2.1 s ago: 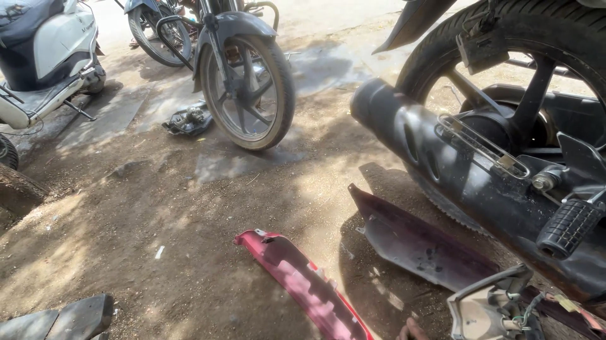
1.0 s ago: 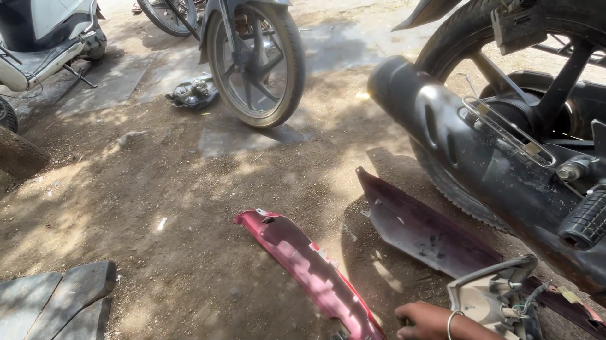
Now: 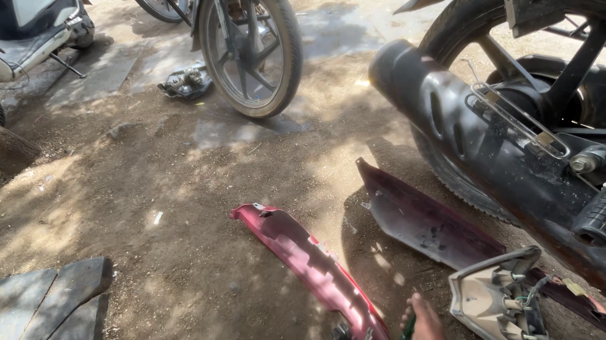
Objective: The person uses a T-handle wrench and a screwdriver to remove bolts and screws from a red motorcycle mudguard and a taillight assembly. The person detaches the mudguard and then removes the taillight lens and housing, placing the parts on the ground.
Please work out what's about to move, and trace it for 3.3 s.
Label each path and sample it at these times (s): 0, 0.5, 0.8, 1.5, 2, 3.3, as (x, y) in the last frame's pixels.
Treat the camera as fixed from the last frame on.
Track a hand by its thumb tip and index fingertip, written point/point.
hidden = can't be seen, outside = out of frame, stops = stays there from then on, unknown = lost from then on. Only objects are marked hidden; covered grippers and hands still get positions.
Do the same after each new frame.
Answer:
green and yellow screwdriver: (408, 327) outside outside outside outside (398, 331)
right hand: (415, 296)/(408, 307) (422, 297)/(411, 311) (430, 295)/(415, 320) outside/(407, 338) outside (402, 290)/(396, 302)

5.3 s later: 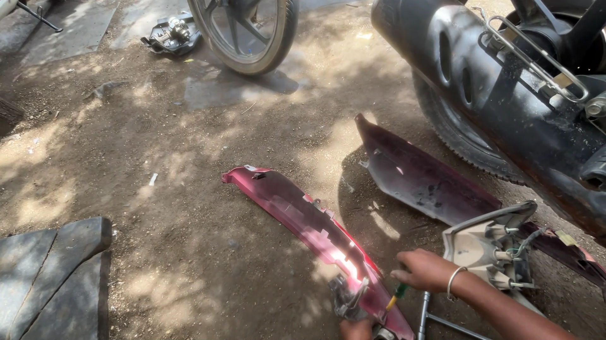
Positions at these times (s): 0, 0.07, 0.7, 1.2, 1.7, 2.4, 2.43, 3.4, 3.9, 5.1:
red plastic mudguard panel: (317, 234) (317, 234) (317, 234) (317, 234) (317, 234) (317, 234) (317, 234) (317, 234) (317, 234) (318, 217)
green and yellow screwdriver: (397, 295) (395, 294) (402, 293) (398, 292) (398, 296) (390, 296) (391, 295) (396, 301) (427, 306) outside
grey metal latch bracket: hidden (351, 302) (348, 299) (348, 306) (348, 304) (343, 306) (344, 305) (342, 308) (340, 309) (318, 275)
right hand: (392, 278)/(406, 279) (396, 285)/(403, 281) (403, 290)/(407, 278) (412, 289)/(408, 282) (403, 298)/(402, 283) (391, 306)/(388, 286) (389, 303)/(388, 283) (408, 303)/(403, 292) (437, 303)/(441, 298) outside

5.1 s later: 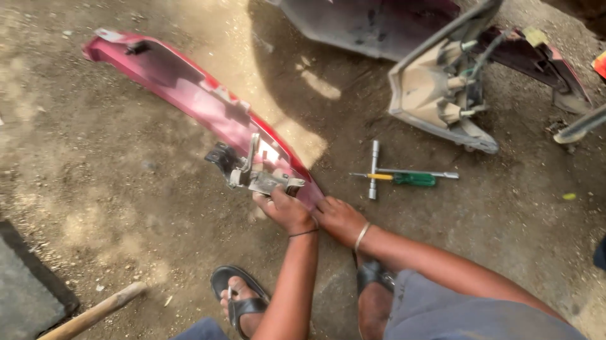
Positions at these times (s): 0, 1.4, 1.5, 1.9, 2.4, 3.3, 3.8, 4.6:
red plastic mudguard panel: (216, 111) (251, 110) (247, 103) (247, 97) (233, 104) (244, 91) (292, 137) (310, 90)
grey metal latch bracket: (254, 172) (553, 294) (564, 291) outside (585, 209) stops
left hand: (277, 185)/(264, 177) (308, 175)/(321, 158) (305, 179)/(309, 155) (298, 182)/(292, 155) (286, 187)/(298, 159) (308, 149)/(312, 151) (363, 163)/(352, 159) (354, 135)/(348, 124)
right hand: (324, 222)/(315, 213) (564, 288)/(535, 273) (584, 283)/(553, 273) (591, 254)/(576, 230) (490, 199)/(489, 189) (493, 166)/(502, 159) (392, 208)/(404, 174) (389, 208)/(381, 206)

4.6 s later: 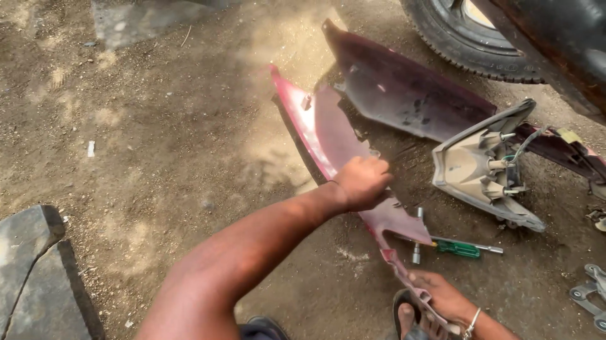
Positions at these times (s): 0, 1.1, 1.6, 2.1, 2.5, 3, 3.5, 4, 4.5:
red plastic mudguard panel: (346, 156) (477, 59) (456, 59) stops
green and yellow screwdriver: (445, 246) (445, 246) (445, 246) (445, 246) (445, 246) (445, 246) (444, 254) (461, 221) (410, 213)
taillight assembly: (483, 168) (483, 168) (483, 168) (486, 171) (406, 212) (386, 201) (377, 182) (379, 186) (385, 192)
left hand: (388, 196)/(383, 187) (308, 184)/(308, 182) (312, 186)/(313, 186) (315, 196)/(303, 192) (379, 165)/(390, 170) (368, 168)/(374, 171) (369, 163)/(368, 153) (379, 190)/(358, 161) (373, 199)/(358, 167)
right hand: (411, 277)/(401, 276) outside/(584, 144) (511, 225)/(541, 197) (529, 237)/(535, 217) (495, 253)/(454, 240) (454, 206)/(442, 200) (447, 275)/(449, 253) (464, 248)/(469, 234) (420, 242)/(421, 233)

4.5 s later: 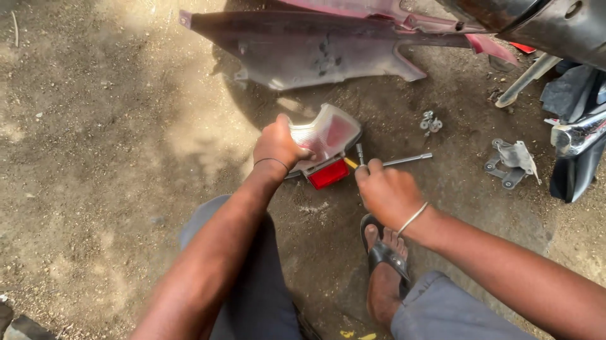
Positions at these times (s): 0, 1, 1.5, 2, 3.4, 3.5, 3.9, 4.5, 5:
green and yellow screwdriver: (353, 165) (360, 165) (369, 166) (383, 161) (360, 140) (358, 143) (343, 146) (352, 140) (346, 136)
taillight assembly: (324, 144) (337, 147) (336, 151) (346, 141) (330, 128) (329, 131) (327, 131) (318, 129) (316, 130)
left hand: (315, 157)/(288, 130) (324, 154)/(323, 146) (319, 154)/(321, 147) (336, 156)/(325, 127) (322, 139)/(299, 92) (322, 139)/(298, 91) (317, 138)/(299, 99) (292, 111)/(291, 90) (284, 119)/(288, 102)
right hand: (371, 183)/(369, 173) (368, 178)/(366, 167) (376, 159)/(382, 155) (382, 176)/(387, 162) (360, 141)/(375, 129) (362, 146)/(370, 128) (361, 153)/(362, 142) (351, 152)/(346, 130) (359, 144)/(357, 134)

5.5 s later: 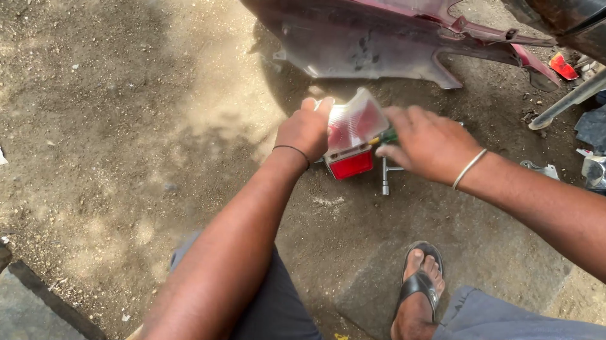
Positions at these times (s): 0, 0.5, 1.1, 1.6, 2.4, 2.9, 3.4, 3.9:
green and yellow screwdriver: (384, 138) (377, 161) (385, 162) (381, 155) (385, 141) (356, 150) (362, 148) (364, 145)
left hand: (324, 130)/(330, 101) (327, 140)/(330, 127) (322, 123)/(321, 117) (321, 120)/(325, 107) (326, 136)/(327, 100) (322, 132)/(332, 101) (324, 131)/(335, 105) (317, 139)/(325, 105)
right hand: (387, 157)/(381, 130) (385, 178)/(387, 166) (388, 185)/(393, 157) (394, 162)/(387, 150) (401, 146)/(395, 133) (370, 156)/(367, 144) (379, 149)/(382, 138) (379, 144)/(386, 134)

